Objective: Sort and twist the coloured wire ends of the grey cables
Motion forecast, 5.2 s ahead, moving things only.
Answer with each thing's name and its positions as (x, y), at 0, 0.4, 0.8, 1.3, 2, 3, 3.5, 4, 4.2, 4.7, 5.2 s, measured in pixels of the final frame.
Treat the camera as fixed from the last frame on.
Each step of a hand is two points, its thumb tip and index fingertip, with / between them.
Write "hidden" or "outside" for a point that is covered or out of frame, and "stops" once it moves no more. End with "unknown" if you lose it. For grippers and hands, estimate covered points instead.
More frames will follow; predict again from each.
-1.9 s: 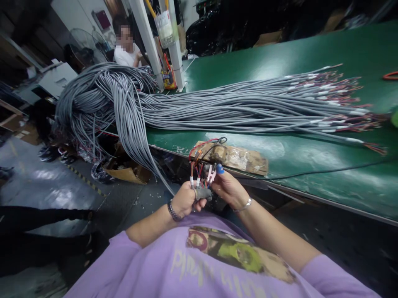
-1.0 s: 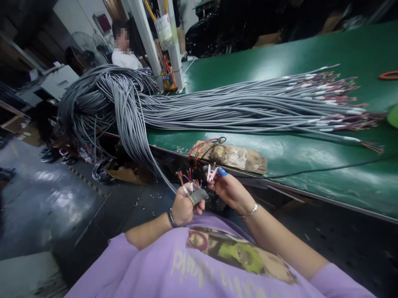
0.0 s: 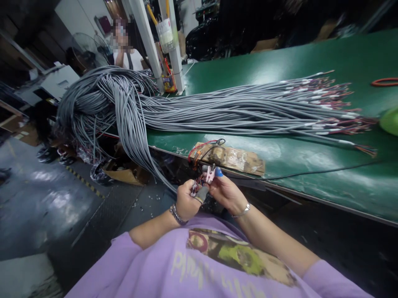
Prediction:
bunch of grey cables with coloured wire ends: (195, 190) (191, 196) (196, 194) (199, 197) (179, 186) (190, 202) (201, 217) (205, 207) (195, 201) (195, 205) (190, 199)
left hand: (210, 189)/(199, 194) (204, 195)/(197, 193) (202, 191)/(198, 187) (207, 196)/(201, 192) (195, 183)/(189, 187) (208, 205)/(208, 210) (222, 226)/(215, 224) (223, 210)/(213, 213) (213, 203)/(206, 209) (214, 208)/(204, 210) (206, 197)/(202, 203)
right hand: (211, 168)/(207, 171) (216, 168)/(208, 173) (216, 168)/(213, 178) (213, 166)/(209, 170) (223, 172)/(215, 177) (224, 208)/(220, 201) (215, 218)/(215, 216) unknown

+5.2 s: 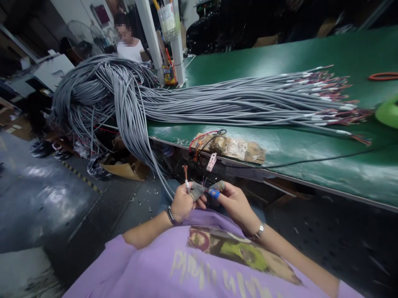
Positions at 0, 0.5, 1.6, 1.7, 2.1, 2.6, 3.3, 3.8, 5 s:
bunch of grey cables with coloured wire ends: (190, 189) (190, 186) (187, 184) (186, 184) (190, 186) (187, 185) (192, 176) (193, 176) (193, 180)
left hand: (207, 186)/(201, 193) (207, 185)/(199, 189) (202, 182)/(197, 189) (200, 181)/(197, 188) (206, 185)/(197, 193) (204, 183)/(197, 190) (204, 181)/(200, 183) (205, 183)/(201, 185) (208, 184)/(204, 190)
right hand: (207, 191)/(212, 195) (204, 185)/(209, 190) (206, 181)/(210, 187) (207, 181)/(211, 186) (204, 181)/(205, 182) (207, 181)/(211, 187) (216, 155)/(211, 170) (213, 154)/(206, 163) (220, 157)/(206, 164)

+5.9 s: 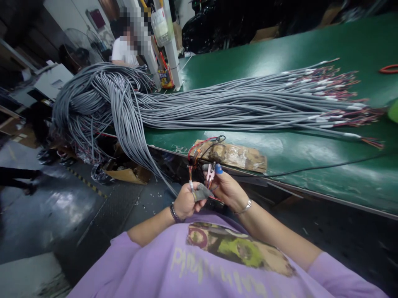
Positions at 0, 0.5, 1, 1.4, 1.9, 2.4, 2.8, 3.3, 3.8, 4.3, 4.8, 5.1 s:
bunch of grey cables with coloured wire ends: (194, 190) (193, 190) (194, 191) (196, 190) (192, 193) (194, 191) (193, 190) (193, 191) (194, 196) (196, 197) (193, 194) (195, 190)
left hand: (212, 190)/(205, 197) (212, 191)/(205, 197) (211, 189)/(205, 196) (213, 188)/(205, 197) (211, 191)/(203, 199) (211, 187)/(203, 195) (210, 187)/(205, 194) (210, 189)/(203, 197) (212, 194)/(204, 199) (217, 198)/(204, 202) (210, 190)/(203, 198) (213, 187)/(204, 196)
right hand: (212, 166)/(208, 169) (219, 162)/(206, 170) (215, 165)/(207, 171) (214, 165)/(208, 168) (215, 164)/(208, 170) (214, 164)/(206, 169) (217, 164)/(206, 169) (217, 163)/(207, 169) (214, 191)/(211, 192) (208, 193)/(212, 194) (216, 174)/(213, 182) (214, 164)/(206, 170)

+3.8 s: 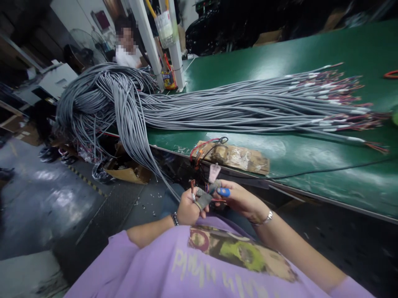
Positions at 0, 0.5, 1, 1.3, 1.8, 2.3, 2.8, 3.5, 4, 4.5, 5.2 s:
left hand: (214, 195)/(205, 200) (219, 199)/(206, 203) (212, 191)/(205, 199) (215, 188)/(205, 197) (217, 190)/(206, 198) (210, 188)/(204, 197) (213, 189)/(204, 195) (209, 191)/(201, 198) (209, 189)/(203, 196) (214, 189)/(204, 195) (223, 207)/(211, 206)
right hand: (216, 192)/(213, 193) (210, 193)/(214, 195) (218, 175)/(215, 183) (216, 165)/(208, 171) (218, 164)/(207, 171) (217, 167)/(209, 172) (217, 167)/(209, 169) (223, 169)/(214, 177) (217, 167)/(210, 174) (214, 164)/(209, 171) (205, 198)/(210, 200)

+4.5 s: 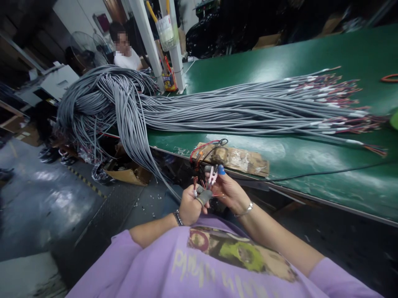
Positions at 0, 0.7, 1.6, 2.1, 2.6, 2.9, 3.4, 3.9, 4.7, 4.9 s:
bunch of grey cables with coloured wire ends: (197, 194) (203, 201) (195, 199) (186, 195) (185, 192) (187, 193) (193, 189) (197, 190) (198, 198) (196, 198)
left hand: (213, 191)/(204, 196) (223, 209)/(211, 207) (212, 200)/(205, 209) (200, 189)/(199, 196) (200, 186)/(197, 194) (203, 188)/(199, 197) (211, 187)/(207, 194) (215, 189)/(209, 197) (217, 199)/(208, 205) (213, 196)/(206, 204)
right hand: (214, 165)/(209, 172) (205, 199)/(210, 202) (202, 195)/(207, 198) (200, 189)/(205, 193) (202, 190)/(208, 195) (213, 187)/(215, 196) (216, 164)/(210, 173) (217, 166)/(210, 173) (208, 193)/(210, 194) (206, 191)/(209, 193)

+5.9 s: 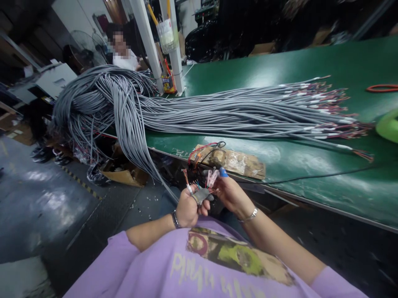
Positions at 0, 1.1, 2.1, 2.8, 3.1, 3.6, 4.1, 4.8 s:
bunch of grey cables with coloured wire ends: (192, 190) (192, 196) (193, 193) (192, 196) (193, 200) (197, 203) (193, 202) (195, 193)
left hand: (210, 187)/(206, 195) (206, 190)/(202, 197) (209, 188)/(205, 197) (207, 190)/(203, 199) (208, 196)/(201, 202) (215, 203)/(206, 209) (210, 198)/(203, 207) (208, 187)/(205, 194)
right hand: (215, 167)/(209, 177) (215, 172)/(208, 176) (214, 171)/(209, 175) (221, 174)/(211, 181) (211, 193)/(208, 195) (204, 197)/(208, 200) (205, 197)/(207, 198) (214, 168)/(207, 175)

